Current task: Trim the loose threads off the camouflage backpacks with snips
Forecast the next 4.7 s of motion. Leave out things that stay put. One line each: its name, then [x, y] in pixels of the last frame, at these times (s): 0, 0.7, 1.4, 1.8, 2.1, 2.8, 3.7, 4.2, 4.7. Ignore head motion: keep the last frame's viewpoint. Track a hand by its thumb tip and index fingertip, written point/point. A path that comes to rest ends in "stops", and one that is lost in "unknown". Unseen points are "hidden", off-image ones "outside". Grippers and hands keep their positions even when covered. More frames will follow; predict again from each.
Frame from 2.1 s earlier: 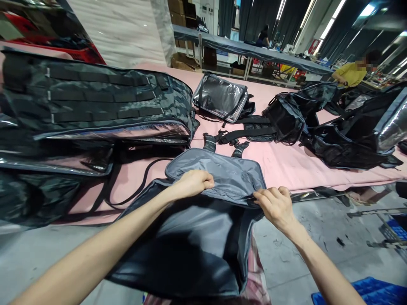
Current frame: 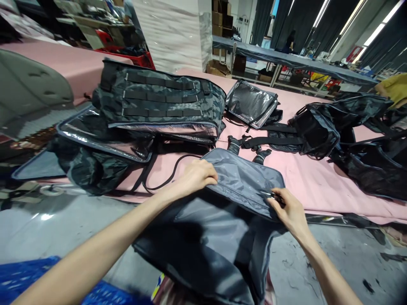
camouflage backpack with grey lining: [215, 225] [221, 228] [216, 264] [215, 254] [213, 252] [215, 255] [221, 254] [222, 253] [221, 259]
black thread snips: [275, 197] [255, 223] [225, 265] [218, 262] [214, 261] [205, 257] [217, 160] [223, 160] [174, 284]
left hand: [216, 179]/[215, 180] [184, 170]/[175, 170] [162, 216]/[161, 204] [164, 207]/[162, 210] [166, 206]/[163, 211] [176, 201]/[169, 210] [177, 206]/[170, 216] [179, 207]/[172, 216] [178, 202]/[173, 212]

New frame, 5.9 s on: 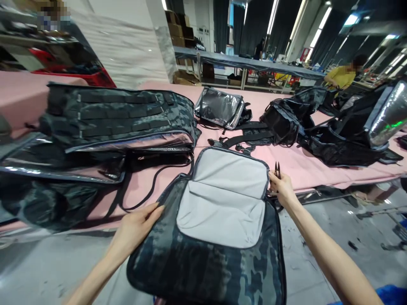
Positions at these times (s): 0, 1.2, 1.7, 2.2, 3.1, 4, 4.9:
camouflage backpack with grey lining: [213, 233] [211, 235] [207, 235] [214, 241] [223, 243] [253, 170] [232, 155]
black thread snips: [277, 171] [283, 206] [325, 200] [307, 206] [273, 218] [274, 188] [257, 199]
left hand: [160, 206]/[160, 203] [193, 172]/[190, 179] [192, 172]/[190, 179] [186, 187]/[188, 194] [242, 204]/[235, 194] [242, 178]/[235, 184] [225, 186]/[226, 186]
right hand: [268, 171]/[271, 175] [282, 204]/[278, 207] [321, 198]/[317, 204] unknown

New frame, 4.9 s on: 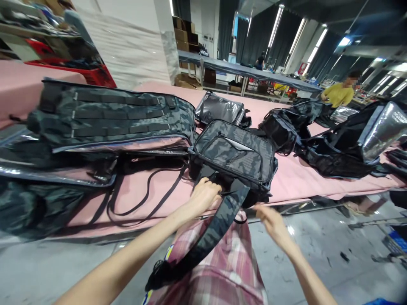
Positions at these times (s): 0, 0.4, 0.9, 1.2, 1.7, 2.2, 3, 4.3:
black thread snips: [256, 210] [250, 199] [241, 197] [282, 194] [327, 216] [378, 231] [228, 185] [223, 182]
left hand: [224, 195]/[225, 194] [229, 196]/[234, 194] [226, 199]/[232, 197] [233, 194]/[240, 192] [273, 225]/[273, 235] [247, 232]/[270, 228] [214, 190]/[215, 187] [213, 190]/[212, 188]
right hand: [263, 211]/[255, 207] [246, 202]/[251, 190] [243, 199]/[242, 196] [283, 196]/[274, 196] [336, 214]/[325, 208] [404, 230]/[396, 222] [230, 189]/[228, 185] [223, 184]/[222, 182]

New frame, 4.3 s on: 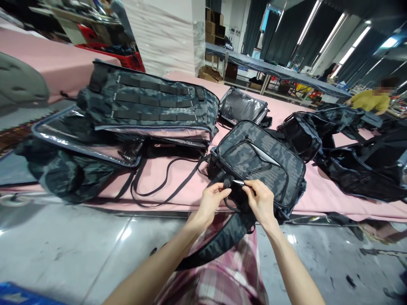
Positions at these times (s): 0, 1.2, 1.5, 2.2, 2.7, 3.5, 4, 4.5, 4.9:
camouflage backpack with grey lining: [258, 168] [266, 181] [258, 160] [254, 154] [252, 155] [258, 157] stops
black thread snips: [242, 184] [317, 212] [295, 166] [291, 165] [259, 230] [285, 253] [273, 249] [273, 244] [274, 236]
left hand: [232, 190]/[230, 187] [247, 172]/[248, 170] [254, 147]/[247, 140] [232, 156]/[233, 149] [219, 213]/[220, 212] [261, 242]/[259, 238] [262, 243]/[260, 240] [252, 229]/[251, 241] [248, 238]/[250, 235]
right hand: [243, 186]/[241, 184] [292, 203]/[292, 198] [286, 164]/[286, 162] [289, 162]/[289, 157] [254, 228]/[253, 225] [281, 254]/[282, 245] [274, 254]/[272, 248] [272, 246]/[270, 244] [270, 237]/[268, 233]

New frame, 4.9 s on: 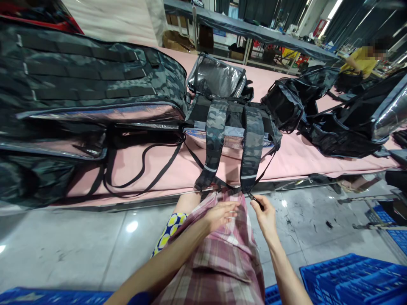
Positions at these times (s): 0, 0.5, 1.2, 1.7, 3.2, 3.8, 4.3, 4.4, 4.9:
black thread snips: [256, 202] [257, 204] [246, 206] [238, 204] [242, 205] [243, 213] [243, 206] [242, 206] [249, 204]
left hand: [234, 207]/[236, 205] [238, 187]/[241, 193] [235, 210]/[239, 205] [228, 205]/[234, 199] [234, 205]/[229, 191] [235, 204]/[235, 204] [225, 192]/[220, 189] [229, 190]/[224, 190] [234, 191]/[236, 192]
right hand: [253, 203]/[251, 200] [253, 204]/[252, 201] [241, 205]/[241, 201] [238, 205]/[237, 199] [244, 208]/[243, 205] [239, 214]/[240, 194] [243, 206]/[236, 204] [244, 207]/[236, 203] [243, 206]/[241, 199]

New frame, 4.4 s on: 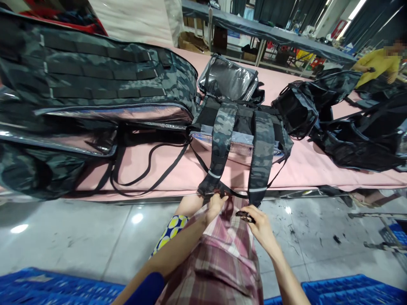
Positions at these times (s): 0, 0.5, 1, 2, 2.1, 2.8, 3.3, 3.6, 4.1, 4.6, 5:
black thread snips: [245, 217] [254, 216] [250, 210] [249, 207] [250, 207] [250, 210] [247, 206] [252, 211] [244, 209] [245, 200] [236, 205]
left hand: [233, 197]/[227, 195] [239, 200]/[241, 201] [234, 229]/[231, 242] [244, 218]/[236, 215] [243, 215]/[236, 213] [234, 200]/[222, 206] [237, 202]/[232, 207] [232, 200]/[232, 202] [229, 206]/[233, 208] [232, 218]/[229, 220] [225, 205]/[222, 208]
right hand: [248, 217]/[240, 212] [247, 217]/[246, 210] [242, 212]/[243, 203] [239, 213]/[240, 213] [241, 212]/[240, 212] [245, 211]/[243, 208] [244, 205]/[241, 203] [245, 208]/[243, 203] [235, 207]/[237, 215] [237, 197]/[237, 206] [236, 211]/[234, 204]

